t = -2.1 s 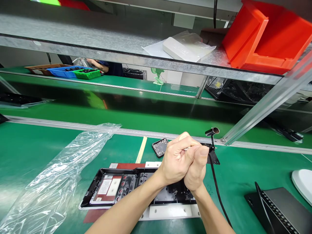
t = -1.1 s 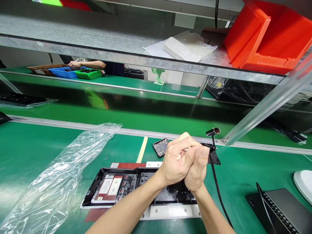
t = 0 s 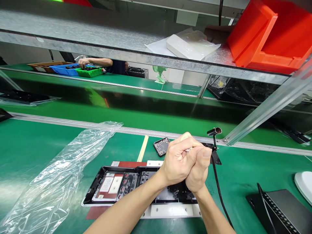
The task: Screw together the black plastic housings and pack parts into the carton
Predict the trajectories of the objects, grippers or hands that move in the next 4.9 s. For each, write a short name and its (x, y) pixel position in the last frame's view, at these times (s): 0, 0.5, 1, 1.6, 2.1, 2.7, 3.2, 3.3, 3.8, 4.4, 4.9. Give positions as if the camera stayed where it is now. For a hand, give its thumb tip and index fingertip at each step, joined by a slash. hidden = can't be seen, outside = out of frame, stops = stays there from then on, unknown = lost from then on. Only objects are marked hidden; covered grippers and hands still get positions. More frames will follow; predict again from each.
corded soldering iron with yellow handle: (191, 160) (191, 160) (191, 160) (192, 161) (192, 161) (188, 162) (184, 164) (185, 164) (185, 164) (184, 164) (181, 165)
left hand: (205, 149)/(207, 155) (205, 149)/(211, 155) (206, 149)/(210, 154) (207, 150)/(212, 156) (207, 150)/(210, 156) (166, 140)/(174, 124) (143, 221)/(144, 164) (144, 227)/(143, 164) (146, 218)/(143, 163) stops
right hand: (204, 148)/(186, 160) (204, 149)/(188, 162) (205, 148)/(187, 161) (206, 149)/(188, 163) (205, 149)/(187, 162) (202, 141)/(189, 160) (202, 141)/(192, 164) (203, 140)/(192, 164) (204, 141)/(193, 165) (202, 143)/(192, 167) (199, 142)/(190, 166)

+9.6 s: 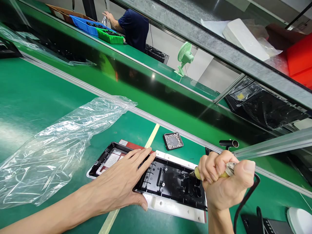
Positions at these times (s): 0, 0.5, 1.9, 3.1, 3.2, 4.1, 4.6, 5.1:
corded soldering iron with yellow handle: (214, 172) (213, 171) (213, 172) (213, 173) (214, 173) (228, 178) (213, 183) (195, 185)
right hand: (248, 155)/(222, 174) (247, 155)/(221, 175) (245, 155)/(221, 175) (239, 156)/(222, 177) (237, 156)/(223, 178) (273, 165)/(248, 187) (267, 165)/(236, 193) (239, 163)/(213, 192)

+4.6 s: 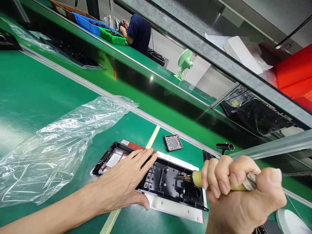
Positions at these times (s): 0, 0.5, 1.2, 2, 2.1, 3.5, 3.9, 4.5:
corded soldering iron with yellow handle: (217, 181) (201, 182) (188, 181) (187, 182) (187, 183) hidden hidden (204, 179)
left hand: (150, 207)/(159, 154) (150, 210)/(159, 154) (149, 211)/(158, 155) (154, 208)/(159, 154) (159, 196)/(162, 157) unknown
right hand: (263, 164)/(238, 188) (240, 162)/(218, 187) (221, 160)/(201, 186) (215, 160)/(200, 186) (212, 160)/(196, 185) unknown

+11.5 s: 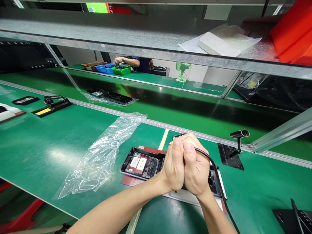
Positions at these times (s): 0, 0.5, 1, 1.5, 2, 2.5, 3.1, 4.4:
left hand: (185, 140)/(206, 154) (186, 139)/(203, 152) (186, 141)/(201, 154) (187, 142)/(204, 155) (181, 141)/(201, 153) (190, 142)/(204, 156) (194, 144)/(196, 158) (187, 142)/(199, 153)

